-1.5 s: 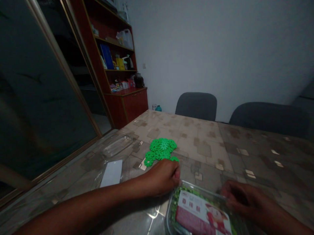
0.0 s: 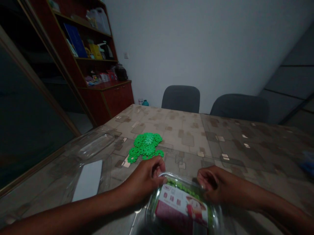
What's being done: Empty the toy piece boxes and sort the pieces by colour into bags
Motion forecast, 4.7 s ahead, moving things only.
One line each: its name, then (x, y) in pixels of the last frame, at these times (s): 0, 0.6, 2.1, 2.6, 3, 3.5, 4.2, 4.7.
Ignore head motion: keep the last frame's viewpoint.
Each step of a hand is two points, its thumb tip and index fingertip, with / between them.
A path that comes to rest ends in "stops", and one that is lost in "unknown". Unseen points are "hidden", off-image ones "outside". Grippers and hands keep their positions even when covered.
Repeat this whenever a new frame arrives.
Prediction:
clear plastic box base: (183, 211) (182, 210) (181, 212) (181, 214) (182, 211) (181, 211) (184, 205) (182, 197)
clear plastic lid with pink label: (183, 206) (182, 205) (180, 209) (181, 212) (181, 208) (180, 207) (183, 200) (182, 192)
bunch of lime green square toy pieces: (185, 189) (184, 187) (177, 190) (182, 192) (182, 189) (184, 190) (183, 181) (178, 208)
left hand: (165, 181)/(163, 176) (162, 180)/(168, 175) (168, 186)/(166, 182) (169, 187)/(166, 184) (171, 185)/(165, 181) (172, 183)/(167, 179) (173, 176)/(166, 173) (173, 171)/(166, 168)
right hand: (211, 200)/(210, 190) (206, 194)/(206, 187) (187, 190)/(190, 188) (199, 200)/(196, 191) (198, 193)/(200, 189) (206, 200)/(208, 194) (202, 183)/(211, 185) (196, 176)/(203, 181)

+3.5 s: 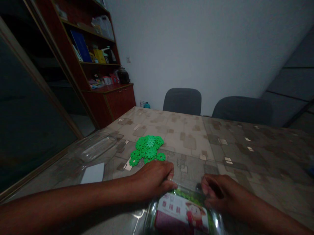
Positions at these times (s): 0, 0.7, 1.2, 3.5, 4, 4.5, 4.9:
clear plastic box base: (184, 217) (187, 211) (185, 202) hidden hidden (167, 167) (140, 126)
clear plastic lid with pink label: (183, 213) (186, 205) (184, 197) (56, 198) (37, 207) stops
bunch of lime green square toy pieces: (186, 195) (185, 186) (181, 214) hidden hidden (164, 169) (136, 126)
left hand: (174, 188)/(169, 183) (175, 180)/(168, 177) (175, 175)/(168, 172) outside/(50, 214) (103, 202)/(120, 195) (150, 160)/(143, 162) (134, 127)/(128, 131)
right hand: (209, 206)/(211, 200) (205, 188)/(213, 190) (198, 180)/(205, 186) unknown

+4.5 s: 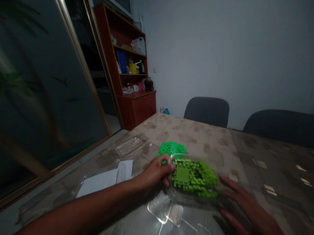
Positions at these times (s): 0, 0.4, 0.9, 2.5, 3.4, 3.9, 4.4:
clear plastic box base: (194, 178) (168, 131) (171, 142) (154, 127) stops
bunch of lime green square toy pieces: (194, 178) (169, 132) (175, 157) stops
left hand: (179, 166)/(170, 167) (163, 132)/(158, 135) (159, 147)/(157, 151) (186, 157)/(190, 159) outside outside unknown
right hand: (227, 213)/(219, 198) (223, 197)/(215, 184) (221, 192)/(213, 185) outside unknown

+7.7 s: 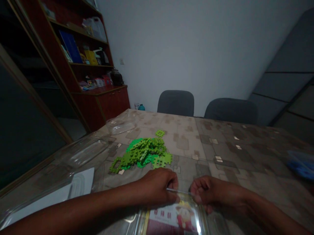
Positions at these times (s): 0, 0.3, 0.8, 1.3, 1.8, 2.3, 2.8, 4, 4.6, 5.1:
clear plastic box of yellow pieces: (172, 219) (172, 222) (174, 218) (177, 217) (173, 220) (169, 222) (168, 224) (170, 232) (173, 234) outside
clear plastic lid with pink label: (172, 217) (172, 219) (175, 214) (178, 215) (175, 218) (171, 220) (170, 223) (170, 233) (173, 233) outside
left hand: (176, 201)/(174, 193) (180, 205)/(178, 194) (153, 194)/(150, 189) (159, 197)/(155, 190) (154, 196)/(154, 196) (152, 196)/(154, 192) (152, 197)/(153, 194) (149, 223)/(149, 207) (159, 215)/(160, 205) (161, 222)/(171, 217)
right hand: (195, 205)/(194, 198) (196, 203)/(197, 198) (195, 200)/(199, 200) (165, 191)/(165, 191) (167, 192)/(165, 192) (167, 197)/(166, 195) (164, 197)/(164, 196) (158, 224)/(163, 210) (164, 217)/(169, 207) outside/(189, 228)

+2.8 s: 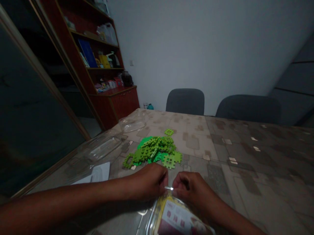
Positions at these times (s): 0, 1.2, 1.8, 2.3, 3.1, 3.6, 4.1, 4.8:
clear plastic box of yellow pieces: (179, 220) (181, 228) (184, 231) outside (180, 232) (181, 227) (182, 225) (176, 223)
clear plastic lid with pink label: (181, 219) (181, 229) (184, 229) outside (181, 233) (183, 226) (184, 223) (180, 223)
left hand: (163, 193)/(163, 190) (160, 216)/(160, 202) (169, 211)/(171, 201) (172, 218)/(182, 214) (170, 211)/(177, 205) (177, 217)/(173, 198) (167, 191)/(162, 190) (174, 188)/(160, 192)
right hand: (175, 194)/(175, 193) (169, 218)/(174, 206) (175, 213)/(180, 204) outside/(201, 227) (206, 231)/(200, 218) (202, 221)/(202, 210) (191, 207)/(197, 207) (167, 205)/(170, 198)

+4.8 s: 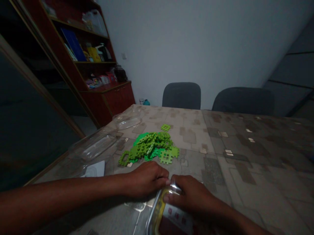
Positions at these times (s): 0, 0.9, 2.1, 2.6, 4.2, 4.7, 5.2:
clear plastic box of yellow pieces: (174, 217) (177, 212) (183, 208) (189, 213) hidden hidden (179, 194)
clear plastic lid with pink label: (178, 216) (178, 207) (190, 204) (230, 173) (21, 178) (51, 207) (89, 181)
left hand: (171, 183)/(157, 187) (167, 174)/(160, 180) (177, 178)/(172, 181) (184, 192)/(193, 185) (9, 196)/outside (9, 231)/(35, 214) unknown
right hand: (165, 200)/(167, 192) (183, 186)/(182, 192) (191, 178)/(186, 180) (237, 155)/(232, 155) unknown

